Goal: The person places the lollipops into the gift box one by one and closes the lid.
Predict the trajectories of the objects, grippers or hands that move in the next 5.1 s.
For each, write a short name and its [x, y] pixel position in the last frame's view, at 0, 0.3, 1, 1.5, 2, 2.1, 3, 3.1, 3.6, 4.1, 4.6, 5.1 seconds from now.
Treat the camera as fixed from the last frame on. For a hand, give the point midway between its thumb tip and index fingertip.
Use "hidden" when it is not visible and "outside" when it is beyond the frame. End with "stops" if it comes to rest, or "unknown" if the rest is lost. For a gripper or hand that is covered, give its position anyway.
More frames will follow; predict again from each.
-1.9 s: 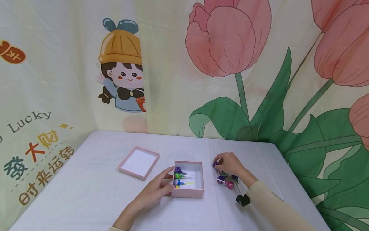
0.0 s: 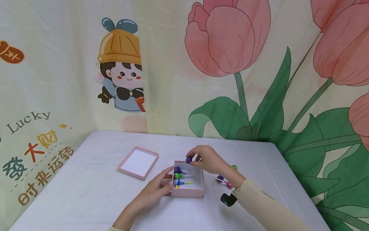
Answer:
purple lollipop: [189, 160] [187, 164] [183, 170] stops
right hand: [179, 160] [176, 164] [174, 169] [173, 170] [172, 171] [172, 171] [174, 170] [177, 168] [202, 161] [212, 166] [212, 168] [213, 170]

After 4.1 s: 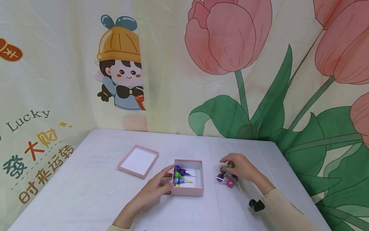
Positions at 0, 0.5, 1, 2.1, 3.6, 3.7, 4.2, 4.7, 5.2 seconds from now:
green and red lollipop: [223, 170] [223, 169] [224, 169] [213, 162] [185, 170] [185, 171] [185, 174] stops
right hand: [212, 165] [212, 167] [213, 169] [201, 162] [173, 171] [173, 172] [171, 176] stops

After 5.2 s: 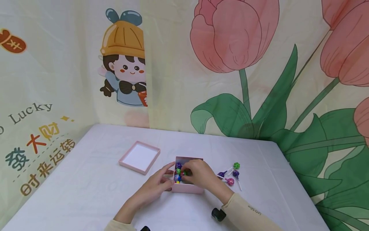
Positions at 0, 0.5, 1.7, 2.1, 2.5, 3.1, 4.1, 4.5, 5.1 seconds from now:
purple lollipop: [221, 175] [221, 175] [221, 175] [221, 175] [221, 175] [222, 176] [221, 176] [216, 171] [205, 166]
right hand: [172, 174] [172, 174] [189, 162] [204, 164] [209, 169] [209, 172] [209, 175] [204, 170] [194, 167]

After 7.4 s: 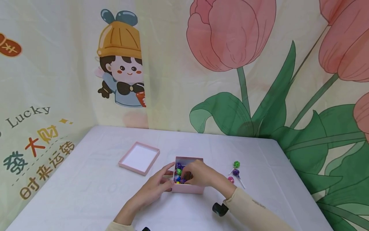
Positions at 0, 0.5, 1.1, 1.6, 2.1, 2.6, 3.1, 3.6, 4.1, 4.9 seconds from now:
green lollipop: [236, 164] [236, 164] [236, 164] [236, 164] [236, 164] [236, 163] [231, 162] [224, 162] [218, 164] [212, 162]
right hand: [174, 180] [174, 180] [190, 166] [210, 160] [223, 161] [224, 163] [219, 162] [212, 162] [207, 164] [200, 162]

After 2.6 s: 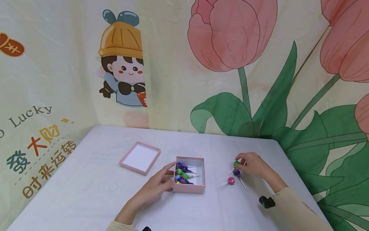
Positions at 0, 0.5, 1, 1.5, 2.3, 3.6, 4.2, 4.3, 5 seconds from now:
green lollipop: [236, 164] [231, 163] [224, 162] [219, 164] [213, 162] [188, 165] [186, 169] stops
right hand: [225, 163] [220, 162] [213, 162] [208, 164] [201, 162] [178, 164] [177, 168] stops

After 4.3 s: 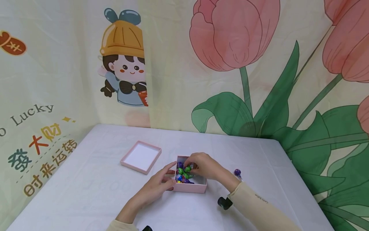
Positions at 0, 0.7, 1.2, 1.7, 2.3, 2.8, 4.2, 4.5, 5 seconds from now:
purple lollipop: [238, 172] [238, 172] [238, 172] hidden hidden [237, 172] [230, 168] [220, 166] [202, 166]
right hand: [177, 168] [177, 170] [179, 167] [199, 160] [221, 166] [225, 171] [218, 169] [208, 166] [192, 166]

